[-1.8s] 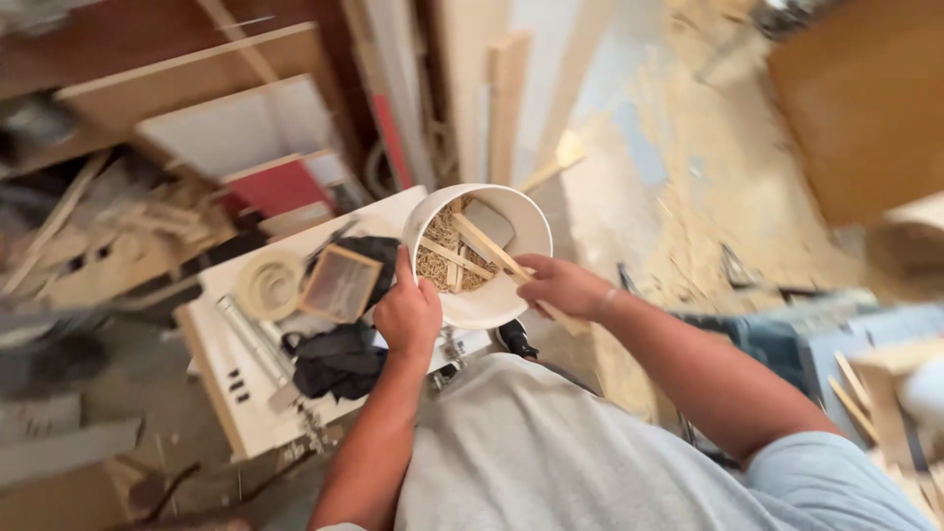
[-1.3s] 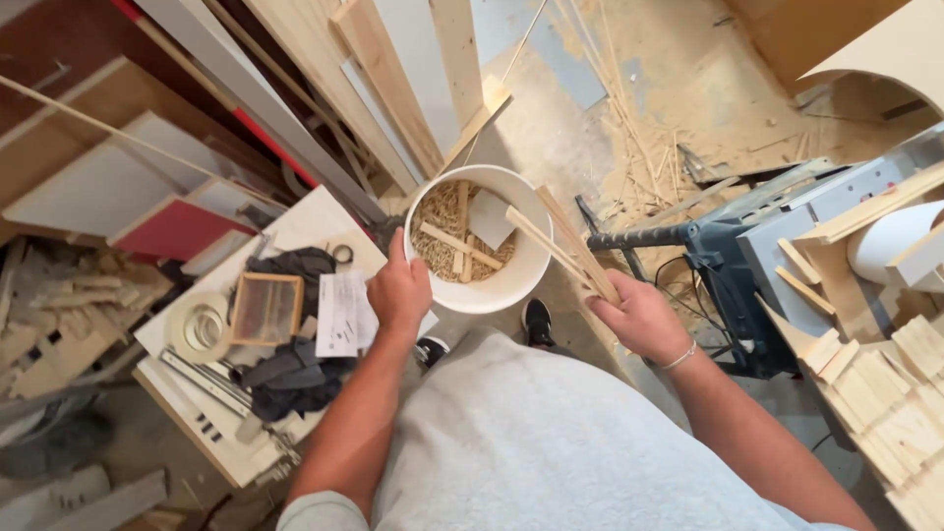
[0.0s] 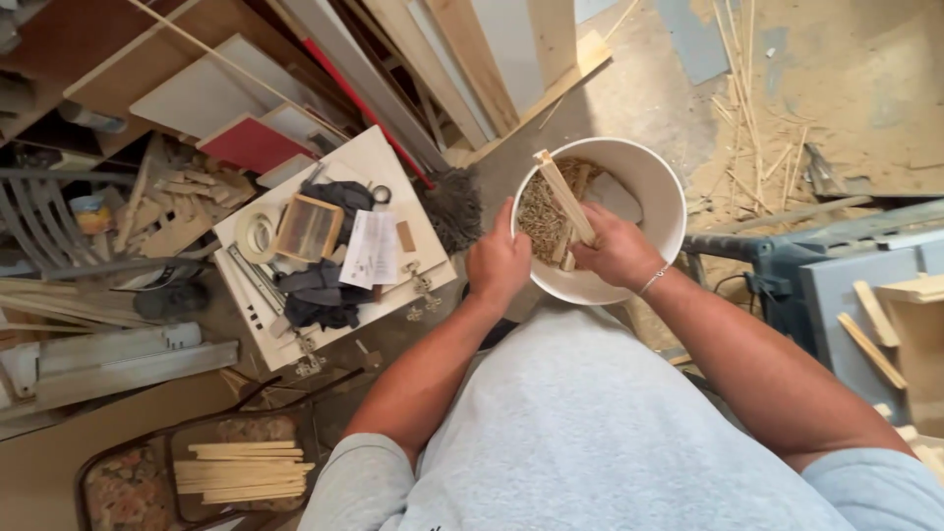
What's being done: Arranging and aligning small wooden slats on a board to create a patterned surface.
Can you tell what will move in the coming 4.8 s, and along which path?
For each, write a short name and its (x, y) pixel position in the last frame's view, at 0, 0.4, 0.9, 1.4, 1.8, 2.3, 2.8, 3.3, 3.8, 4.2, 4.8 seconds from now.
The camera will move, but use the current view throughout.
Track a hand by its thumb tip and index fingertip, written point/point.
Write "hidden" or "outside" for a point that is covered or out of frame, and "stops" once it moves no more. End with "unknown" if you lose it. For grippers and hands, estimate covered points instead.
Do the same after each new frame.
white plastic bucket with wood shavings: (597, 221) (476, 208) (229, 191) (258, 217) (324, 210) (339, 186) (229, 180) (297, 211) (464, 255) (543, 283) (684, 283)
bunch of long thin wood strips: (568, 201) (620, 163) (439, 230) (381, 223) stops
small square piece of hardboard: (615, 198) (615, 198) (615, 198) (615, 198) (369, 190) (363, 191) (403, 250) (380, 249) (359, 247) stops
narrow wooden stick: (115, 104) (115, 104) (115, 104) (115, 104) (115, 104) (115, 104) (115, 104) (115, 104) (392, 236) (544, 297) (713, 312)
short pale wooden slat: (153, 136) (153, 136) (153, 136) (153, 136) (153, 136) (153, 136) (153, 136) (153, 136) (320, 180) (480, 223) (782, 303)
left hand: (519, 238)/(512, 201) (411, 220)/(408, 185) (204, 243)/(183, 225) (222, 259)/(210, 247) (265, 233)/(254, 207) (282, 212)/(276, 187) (186, 227)/(175, 208) (237, 242)/(220, 218) (404, 232)/(419, 195) (480, 244)/(502, 209) (614, 252)/(627, 211)
right hand: (572, 248)/(565, 206) (552, 162)/(568, 119) (421, 239)/(427, 234) (381, 220)/(383, 211) (350, 247)/(355, 227) (343, 196)/(337, 177) (412, 232)/(408, 227) (346, 208)/(348, 206) (439, 246)/(447, 250) (530, 283)/(530, 288) (676, 285)/(664, 268)

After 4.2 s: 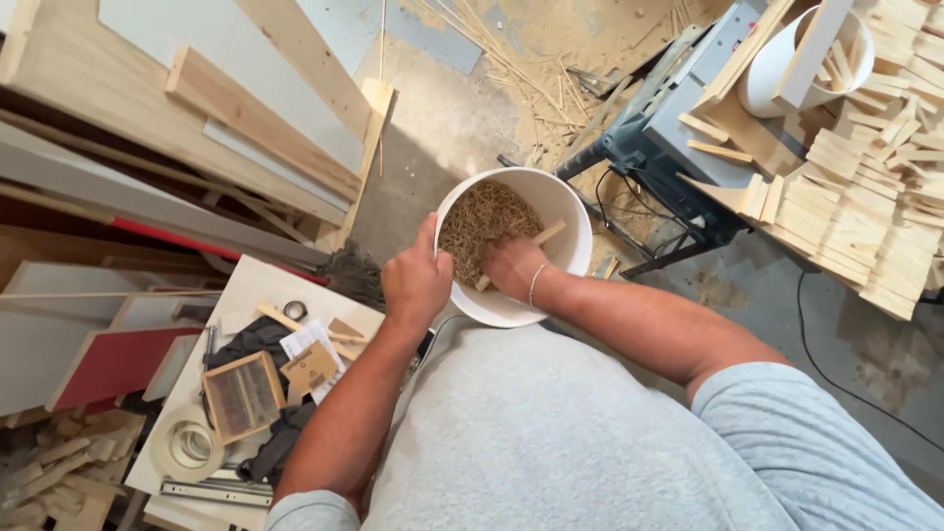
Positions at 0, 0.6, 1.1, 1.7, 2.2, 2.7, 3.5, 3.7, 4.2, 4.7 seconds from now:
white plastic bucket with wood shavings: (512, 246) (605, 170) (603, 154) (427, 238) (263, 456) (286, 392) (700, 128) (799, 138) (908, 176) outside
narrow wooden stick: (528, 248) (656, 152) (685, 144) (539, 87) (343, 338) hidden hidden hidden hidden hidden
short pale wooden slat: (479, 179) (712, 86) (776, 22) (540, 6) (423, 125) (343, 206) outside outside outside outside
left hand: (440, 255)/(434, 217) (546, 181)/(528, 149) (547, 166)/(530, 138) (389, 304)/(377, 294) outside (277, 468)/(241, 474) (649, 147)/(640, 137) (758, 155)/(756, 150) (875, 149)/(866, 140) outside
right hand: (492, 267)/(494, 271) (604, 172)/(584, 169) (633, 130)/(619, 131) (557, 3)/(554, 11) (319, 299)/(321, 297) (394, 221)/(399, 225) (893, 242)/(866, 229) outside outside outside

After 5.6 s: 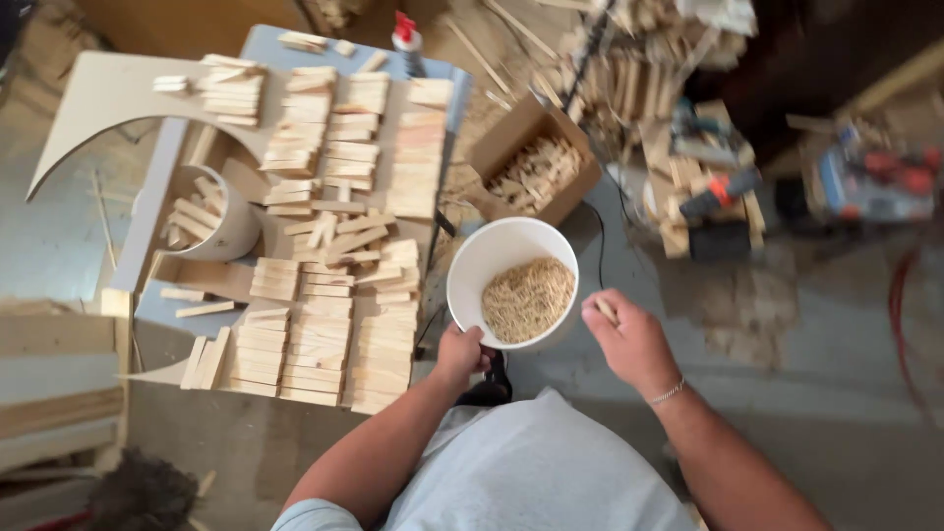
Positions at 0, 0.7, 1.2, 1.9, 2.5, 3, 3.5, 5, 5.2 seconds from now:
white plastic bucket with wood shavings: (513, 283) (493, 236) (490, 222) (492, 221) (490, 206) (492, 215) (491, 226) stops
short pale wooden slat: (606, 310) hidden hidden (447, 168) (496, 192) (444, 160) (452, 184) hidden hidden
bunch of pale wooden slats: (413, 192) (418, 207) (454, 231) (509, 246) stops
bunch of pinkish wooden slats: (420, 148) (420, 148) (420, 148) (424, 164) (499, 241) (498, 266) stops
reddish wooden slat: hidden (425, 128) (425, 128) (425, 128) (425, 128) (424, 158) (422, 195) stops
pale wooden slat: hidden hidden hidden hidden (426, 113) (423, 142) (423, 178) stops
left hand: (479, 332)/(477, 330) (479, 271)/(476, 279) (482, 266)/(477, 269) (476, 259)/(471, 263) (481, 250)/(476, 252) (480, 257)/(473, 260) (482, 266)/(474, 271) stops
right hand: (589, 306)/(586, 298) (428, 232)/(413, 181) (476, 234)/(451, 206) (439, 173)/(422, 148) (501, 195)/(488, 195) (444, 165)/(436, 153) (454, 184)/(438, 179) (427, 174)/(412, 161) (435, 159)/(428, 157)

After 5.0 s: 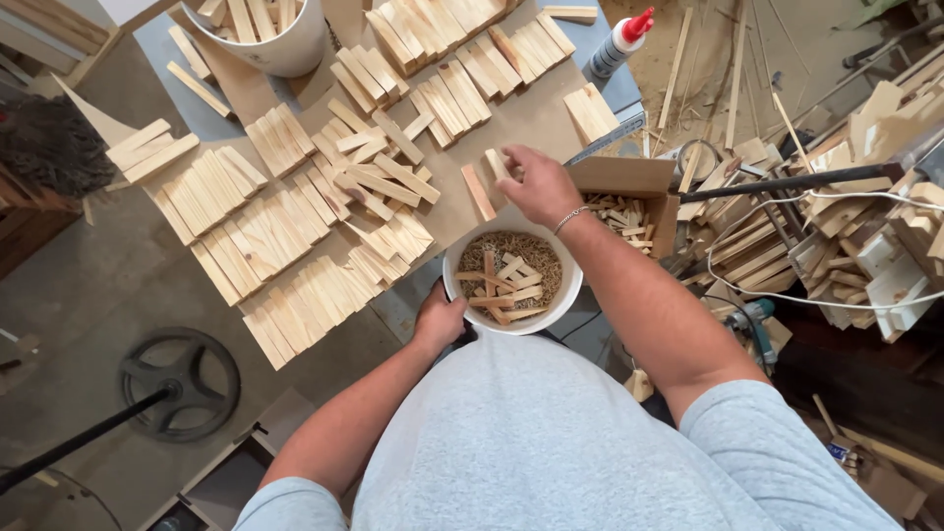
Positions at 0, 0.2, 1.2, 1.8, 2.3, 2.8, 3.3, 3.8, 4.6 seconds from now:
right hand: (502, 183)/(502, 153) (523, 175)/(520, 164) (494, 202)/(504, 190) (504, 205)/(497, 196) (497, 202)/(498, 197) (502, 196)/(505, 191) (532, 198)/(536, 195) (508, 203)/(508, 196) (486, 216)/(504, 185)

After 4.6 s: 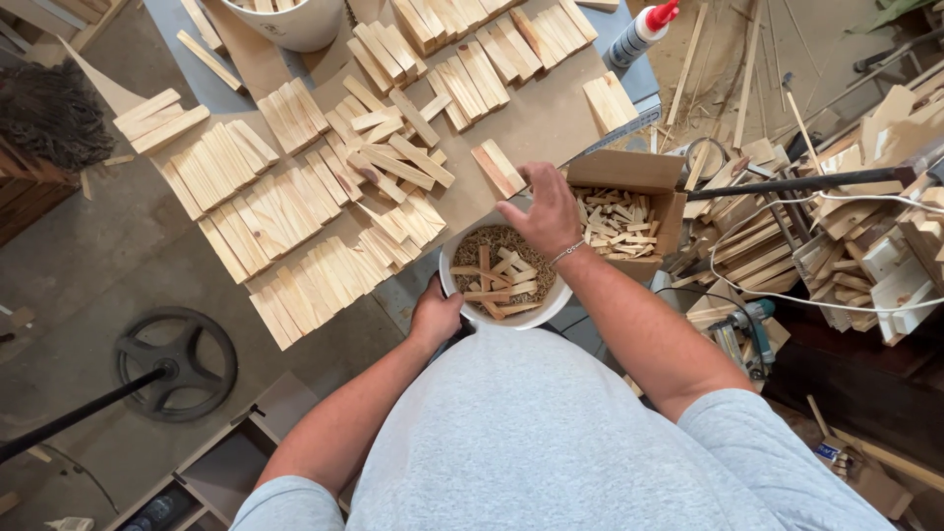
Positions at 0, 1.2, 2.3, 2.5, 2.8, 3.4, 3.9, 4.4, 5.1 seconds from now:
white plastic bucket with wood shavings: (506, 270) (503, 268) (502, 269) (502, 264) (501, 265) (503, 265) (541, 262) (583, 250) (817, 90)
reddish wooden slat: (491, 171) (492, 170) (487, 163) (487, 163) (500, 162) (530, 144) stops
pale wooden slat: (503, 165) (499, 163) (475, 186) (457, 163) stops
left hand: (460, 296)/(446, 277) (457, 294)/(445, 277) (453, 297)/(441, 278) (454, 293)/(441, 275) (455, 293)/(446, 278) (464, 289)/(454, 275) (523, 257)/(509, 236) (531, 268)/(533, 246) (661, 75)/(657, 16)
right hand: (500, 203)/(520, 172) (519, 188)/(516, 180) (481, 219)/(486, 215) (466, 198)/(473, 185) (510, 185)/(516, 180) (607, 186)/(624, 191) (572, 292)/(578, 293) (627, 276)/(622, 282) (844, 160)/(831, 167)

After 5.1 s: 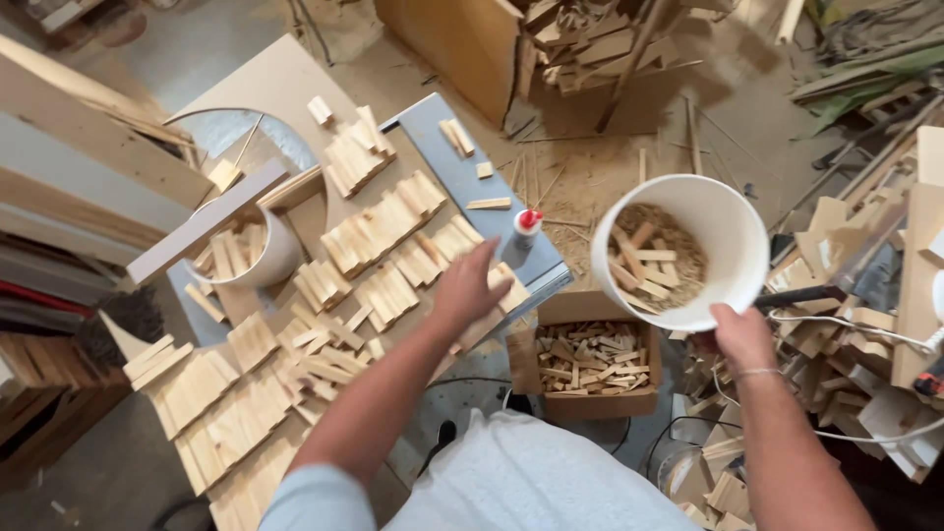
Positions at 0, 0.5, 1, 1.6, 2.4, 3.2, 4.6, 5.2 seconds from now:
white plastic bucket with wood shavings: (680, 252) (616, 240) (567, 207) (535, 191) stops
glue bottle with red cap: (521, 236) (526, 219) (445, 147) (429, 145) (432, 156) stops
left hand: (513, 279)/(501, 236) (534, 233)/(531, 215) (453, 159)/(440, 149) (433, 144)/(413, 118) outside outside outside (262, 339)/(220, 335)
right hand: (713, 315)/(713, 319) (659, 282)/(664, 292) (606, 241)/(614, 255) (582, 206)/(600, 222) (608, 255)/(586, 264) (516, 295)/(511, 296) (521, 352)/(530, 338) (473, 360)/(468, 350)

